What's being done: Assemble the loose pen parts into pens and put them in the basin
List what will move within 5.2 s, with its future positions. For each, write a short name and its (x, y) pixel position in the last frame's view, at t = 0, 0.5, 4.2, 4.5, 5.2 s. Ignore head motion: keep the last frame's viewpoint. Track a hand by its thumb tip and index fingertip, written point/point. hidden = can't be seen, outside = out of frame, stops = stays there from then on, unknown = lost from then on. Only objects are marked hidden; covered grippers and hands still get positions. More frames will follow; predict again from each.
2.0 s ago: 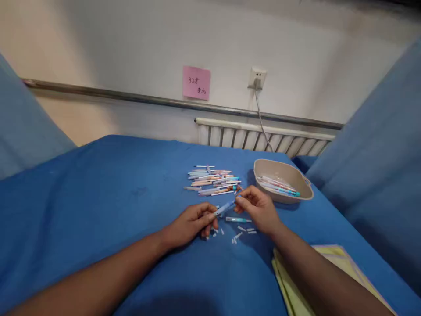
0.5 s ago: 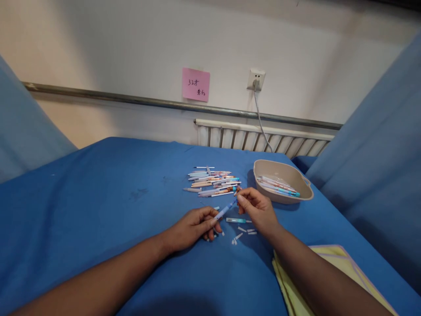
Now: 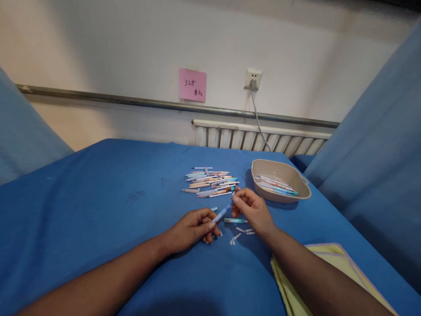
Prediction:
pale blue lower pen barrel: hidden hidden (211, 213) (209, 210) (197, 201)
left hand: (219, 224)/(219, 226) (218, 217)/(218, 220) (212, 215)/(209, 215) (208, 212)/(206, 214) (199, 205)/(202, 200)
right hand: (234, 197)/(234, 201) (247, 188)/(236, 201) unknown

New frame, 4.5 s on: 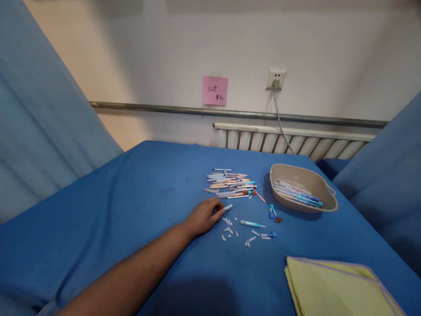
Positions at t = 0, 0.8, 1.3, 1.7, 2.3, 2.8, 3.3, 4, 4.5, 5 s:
pale blue lower pen barrel: (226, 208) (216, 199) (215, 198) (215, 197) (204, 186) (202, 189) (213, 198) (206, 189) (206, 191) (207, 193)
turquoise-ended upper pen barrel: (251, 224) (251, 224) (257, 204) (263, 202) (251, 206) hidden hidden hidden hidden hidden
left hand: (226, 210)/(224, 211) (218, 202)/(221, 199) (218, 201)/(221, 200) (219, 201)/(221, 201) (211, 189)/(212, 191) (204, 183)/(212, 186) (218, 204)/(220, 203) (215, 196)/(214, 196) (217, 199)/(214, 198) (217, 200)/(215, 199)

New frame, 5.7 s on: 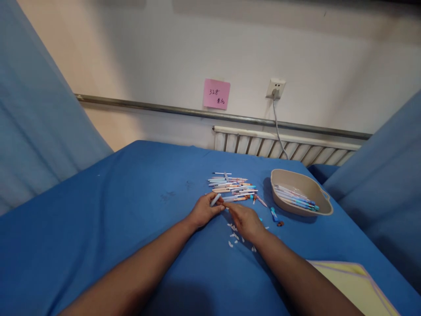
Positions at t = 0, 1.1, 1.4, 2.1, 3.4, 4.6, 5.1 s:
pale blue lower pen barrel: (215, 200) (212, 198) (213, 199) (214, 199) (215, 204) (223, 211) (231, 218)
thin white ink refill: (228, 208) (229, 207) (229, 208) (228, 206) (230, 200) (232, 213) (240, 215)
left hand: (226, 209)/(223, 203) (225, 206)/(222, 201) (225, 207)/(222, 201) (226, 208)/(223, 201) (221, 202)/(220, 199) (226, 215)/(231, 214) (235, 219)/(238, 221)
right hand: (233, 214)/(222, 204) (232, 210)/(226, 206) (231, 211)/(226, 207) (232, 211)/(224, 205) (236, 203)/(233, 200) (236, 209)/(234, 210) (243, 199)/(233, 197)

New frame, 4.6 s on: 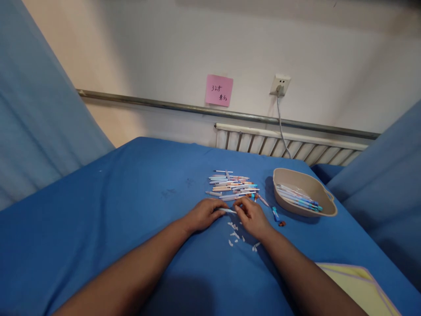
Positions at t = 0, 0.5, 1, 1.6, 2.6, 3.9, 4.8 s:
pale blue lower pen barrel: (224, 210) (231, 217) (226, 216) (220, 215) (219, 213) (219, 215) (218, 217)
thin white ink refill: (233, 212) (240, 214) (235, 206) (229, 197) (225, 193) (226, 196) (226, 198)
left hand: (227, 213)/(231, 212) (235, 218)/(238, 220) (240, 219)/(241, 222) (229, 202)/(230, 201) (226, 200)/(225, 198) (227, 202)/(227, 199) (226, 205)/(225, 203)
right hand: (237, 208)/(235, 209) (244, 198)/(234, 196) (238, 202)/(229, 197) (256, 191)/(251, 191) (256, 217)/(251, 212) (254, 206)/(254, 211) (255, 204)/(255, 207)

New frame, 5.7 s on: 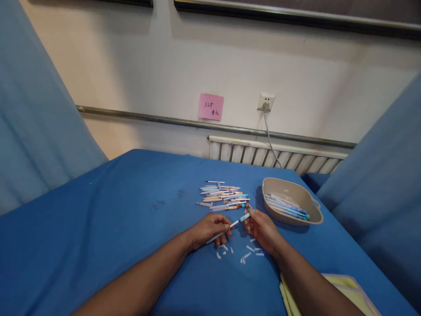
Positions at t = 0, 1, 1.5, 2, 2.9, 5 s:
pale blue lower pen barrel: (216, 236) (224, 235) (226, 231) (224, 232) (226, 233) (228, 212)
turquoise-ended upper pen barrel: (245, 217) (239, 227) (240, 229) (240, 229) (241, 234) (238, 217)
left hand: (233, 227)/(233, 230) (230, 234)/(234, 228) (231, 235)/(231, 222) (231, 236)/(236, 218) (232, 239)/(240, 216) unknown
right hand: (250, 210)/(247, 217) (238, 229)/(238, 229) (238, 230)/(237, 230) (237, 233)/(235, 229) (236, 237)/(237, 235) (239, 216)/(241, 219)

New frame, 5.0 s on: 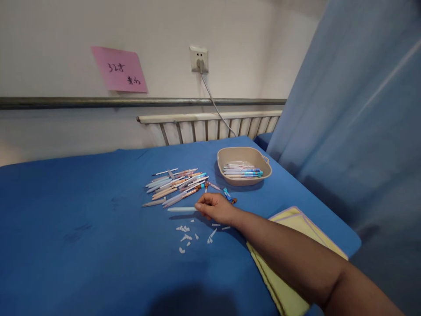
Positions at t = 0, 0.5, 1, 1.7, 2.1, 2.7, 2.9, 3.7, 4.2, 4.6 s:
pale blue lower pen barrel: (179, 210) (179, 210) (185, 210) (184, 224) (177, 226) (181, 228) (178, 229) (176, 218) (175, 222) hidden
turquoise-ended upper pen barrel: (193, 209) (193, 209) (196, 210) (203, 215) (203, 214) (198, 213) (197, 214) (183, 207) (184, 213) (176, 234)
small blue pen topper: hidden hidden hidden hidden hidden hidden hidden (231, 224) (225, 224) (221, 224)
right hand: (194, 207)/(198, 210) (194, 208)/(198, 210) (195, 207)/(202, 210) (195, 223)/(197, 218) (194, 222)/(197, 216) (193, 227)/(193, 216) (192, 223)/(193, 215) (236, 212)/(238, 210) (232, 231)/(228, 225) (225, 228)/(223, 224)

